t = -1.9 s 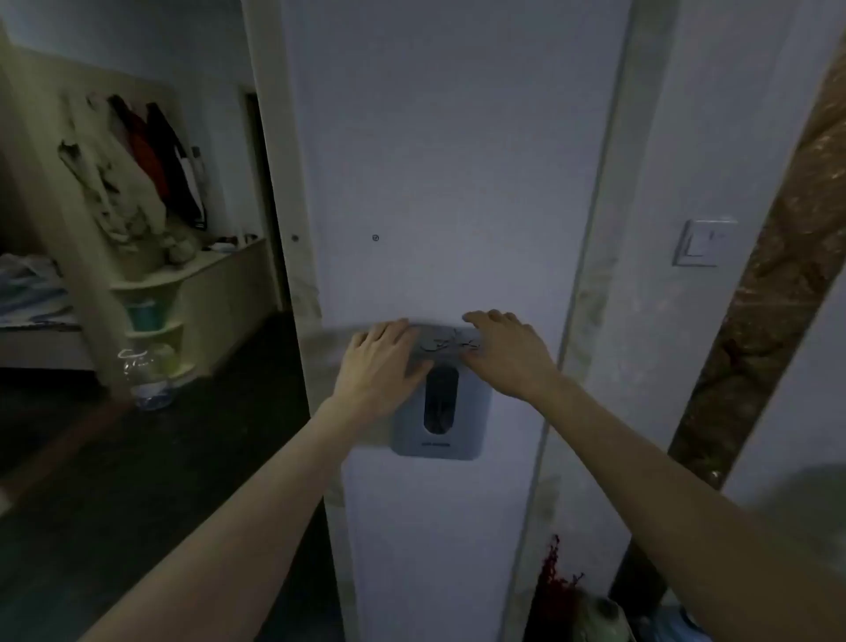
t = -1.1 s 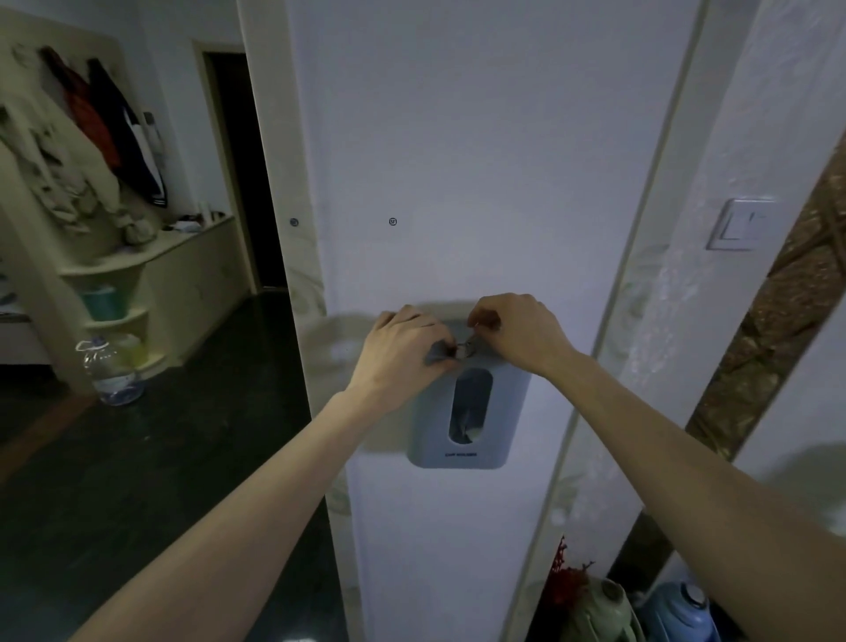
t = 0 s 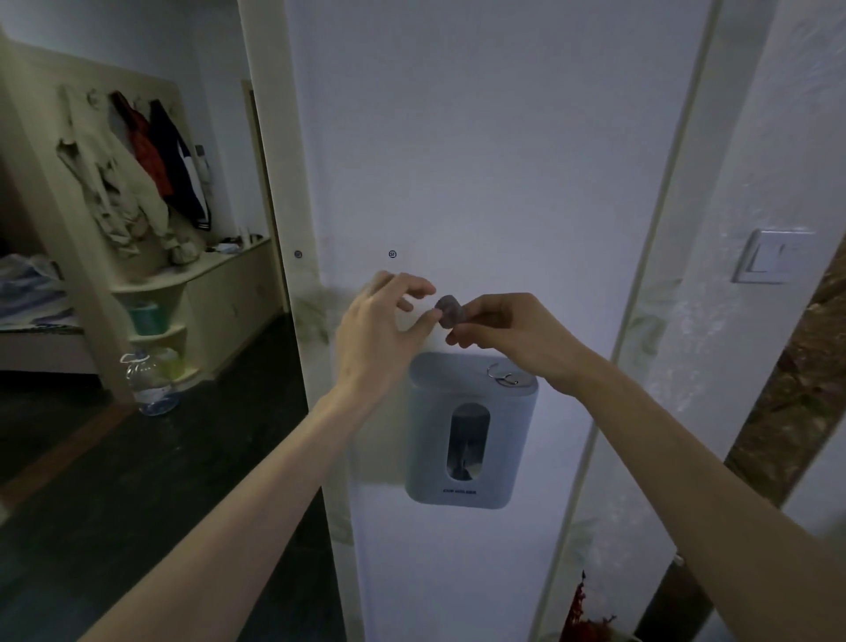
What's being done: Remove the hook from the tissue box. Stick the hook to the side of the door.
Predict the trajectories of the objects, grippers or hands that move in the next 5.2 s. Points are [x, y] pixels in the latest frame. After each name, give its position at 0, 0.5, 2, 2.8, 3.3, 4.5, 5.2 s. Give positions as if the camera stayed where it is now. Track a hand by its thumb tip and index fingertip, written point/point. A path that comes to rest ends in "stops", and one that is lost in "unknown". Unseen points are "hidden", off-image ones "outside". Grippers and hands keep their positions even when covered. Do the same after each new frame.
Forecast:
oval metal adhesive hook: [448, 311] [457, 317] [461, 336] [460, 344] [431, 328] [311, 299] [301, 287]
left hand: [435, 313]/[433, 300] [453, 324]/[452, 319] [413, 342]/[415, 351] [398, 341]/[397, 368] [434, 325]/[422, 336] [292, 300]/[300, 310] [287, 283]/[293, 298]
right hand: [460, 331]/[453, 328] [468, 335]/[459, 335] [470, 337]/[467, 343] [467, 349]/[465, 356] [439, 339]/[438, 339] [310, 306]/[299, 320] [302, 297]/[287, 310]

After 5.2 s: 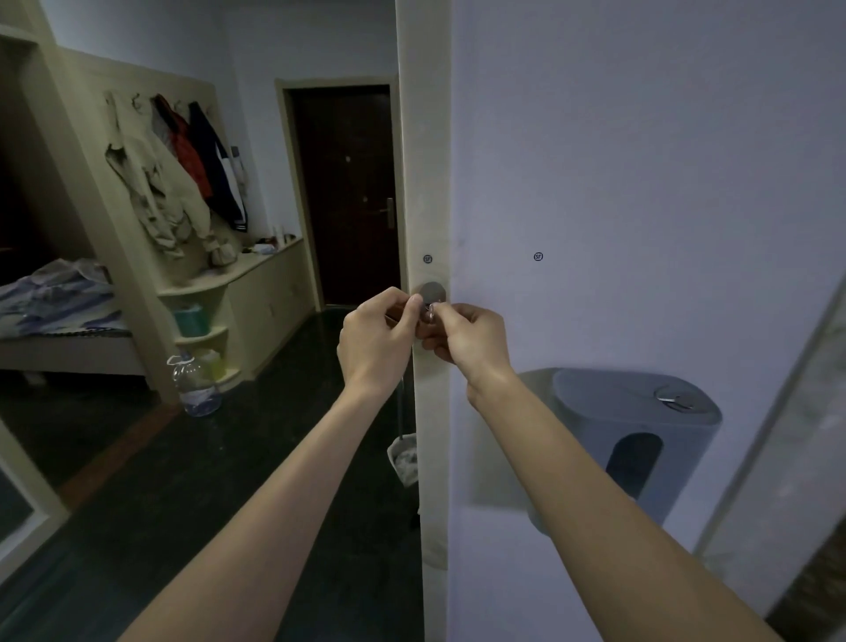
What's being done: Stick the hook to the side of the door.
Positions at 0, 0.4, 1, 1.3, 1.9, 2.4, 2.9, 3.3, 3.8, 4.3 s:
left hand: [414, 292]/[416, 309] [412, 291]/[409, 304] [414, 290]/[409, 305] [414, 289]/[407, 303] [416, 285]/[409, 302] [421, 276]/[409, 303] [426, 281]/[412, 303] [416, 292]/[405, 310] [418, 310]/[410, 322] [432, 320]/[423, 315]
right hand: [434, 309]/[422, 324] [430, 305]/[417, 320] [432, 304]/[421, 319] [433, 303]/[421, 317] [434, 298]/[422, 314] [439, 312]/[421, 325] [443, 308]/[431, 325] [448, 289]/[442, 325] [446, 309]/[440, 334] [493, 332]/[491, 354]

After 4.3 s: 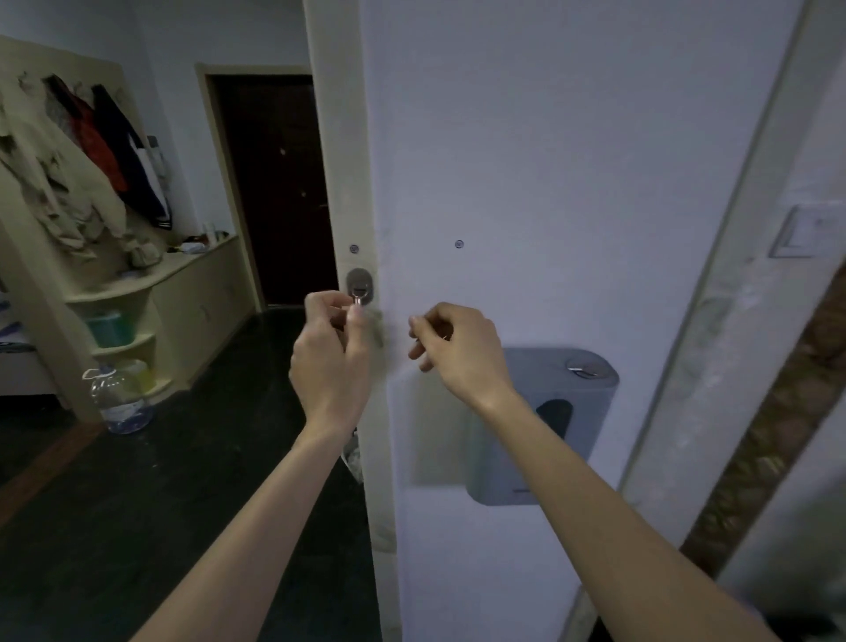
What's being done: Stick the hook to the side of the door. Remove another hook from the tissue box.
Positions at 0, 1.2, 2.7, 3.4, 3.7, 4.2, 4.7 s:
oval metal adhesive hook: [588, 368] hidden [593, 318] [588, 317] [587, 318] [589, 324] [593, 325]
left hand: [357, 306]/[349, 303] [535, 342]/[548, 337] [588, 322]/[592, 314] [598, 318]/[590, 322] [598, 318]/[590, 323] [603, 327]/[596, 329] [610, 326]/[595, 337]
right hand: [416, 315]/[416, 336] [560, 353]/[567, 359] [600, 320]/[586, 337] [596, 320]/[582, 338] [596, 320]/[581, 340] [599, 336]/[584, 348] [602, 337]/[587, 351]

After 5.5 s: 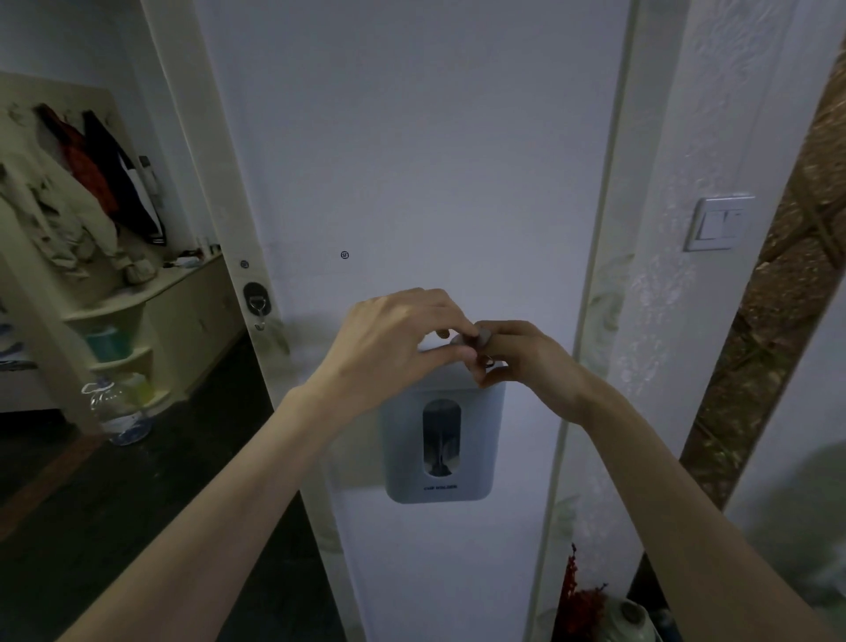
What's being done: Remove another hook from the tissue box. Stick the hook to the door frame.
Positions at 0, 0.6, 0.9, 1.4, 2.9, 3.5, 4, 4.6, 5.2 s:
oval metal adhesive hook: [478, 339] [484, 334] [482, 335] [465, 342] [462, 347] [441, 335] [434, 319] [514, 326] [630, 293]
left hand: [477, 344]/[475, 334] [474, 346]/[466, 330] [462, 351]/[459, 327] [442, 337]/[454, 322] [388, 340]/[392, 334] [450, 335]/[435, 353] [424, 329]/[428, 337] [489, 332]/[502, 338] [610, 295]/[616, 308]
right hand: [475, 347]/[459, 361] [481, 346]/[477, 365] [476, 343]/[469, 365] [471, 344]/[450, 362] [470, 351]/[454, 368] [450, 347]/[445, 349] [455, 322]/[450, 338] [507, 335]/[500, 364] [625, 311]/[617, 331]

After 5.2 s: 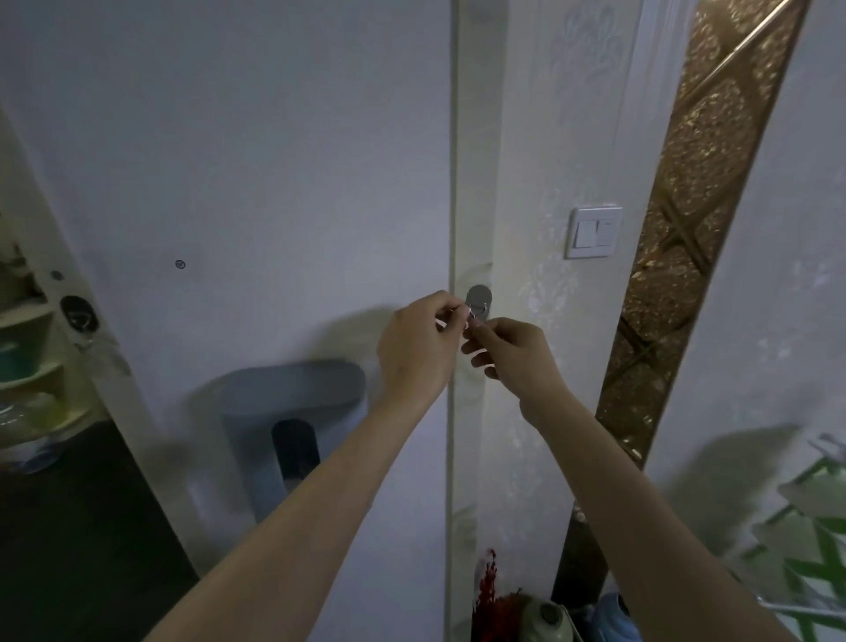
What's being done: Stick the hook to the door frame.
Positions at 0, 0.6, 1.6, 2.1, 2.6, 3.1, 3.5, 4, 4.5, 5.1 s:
left hand: [460, 304]/[466, 317] [460, 298]/[458, 310] [460, 293]/[451, 305] [460, 283]/[445, 308] [467, 277]/[445, 300] [459, 285]/[444, 304] [461, 291]/[446, 303] [465, 305]/[448, 306] [465, 275]/[445, 305] [458, 292]/[438, 315]
right hand: [475, 321]/[468, 341] [477, 313]/[476, 331] [479, 313]/[475, 331] [479, 314]/[474, 331] [475, 312]/[471, 333] [482, 300]/[476, 330] [488, 297]/[478, 329] [486, 304]/[480, 335] [484, 278]/[476, 331] [488, 293]/[479, 337]

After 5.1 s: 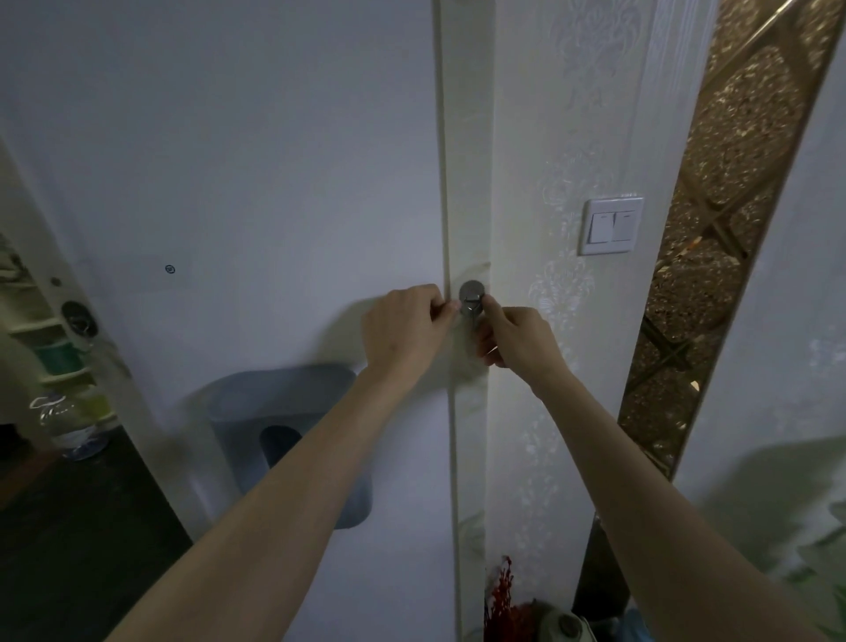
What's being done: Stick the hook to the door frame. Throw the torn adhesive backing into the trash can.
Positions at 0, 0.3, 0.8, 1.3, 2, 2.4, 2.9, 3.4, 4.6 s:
clear adhesive backing film: hidden hidden hidden hidden [229, 410] [219, 415] [210, 422] [320, 514] hidden
left hand: [455, 294]/[434, 318] [456, 293]/[435, 315] [431, 296]/[418, 323] [245, 341]/[268, 330] [211, 430]/[223, 402] [203, 417]/[214, 413] [194, 417]/[210, 421] [318, 511]/[308, 522] outside
right hand: [487, 294]/[479, 341] [487, 295]/[478, 341] [491, 295]/[477, 341] [305, 346]/[312, 352] [232, 423]/[242, 400] [226, 413]/[237, 406] [221, 417]/[231, 420] [334, 515]/[333, 521] outside

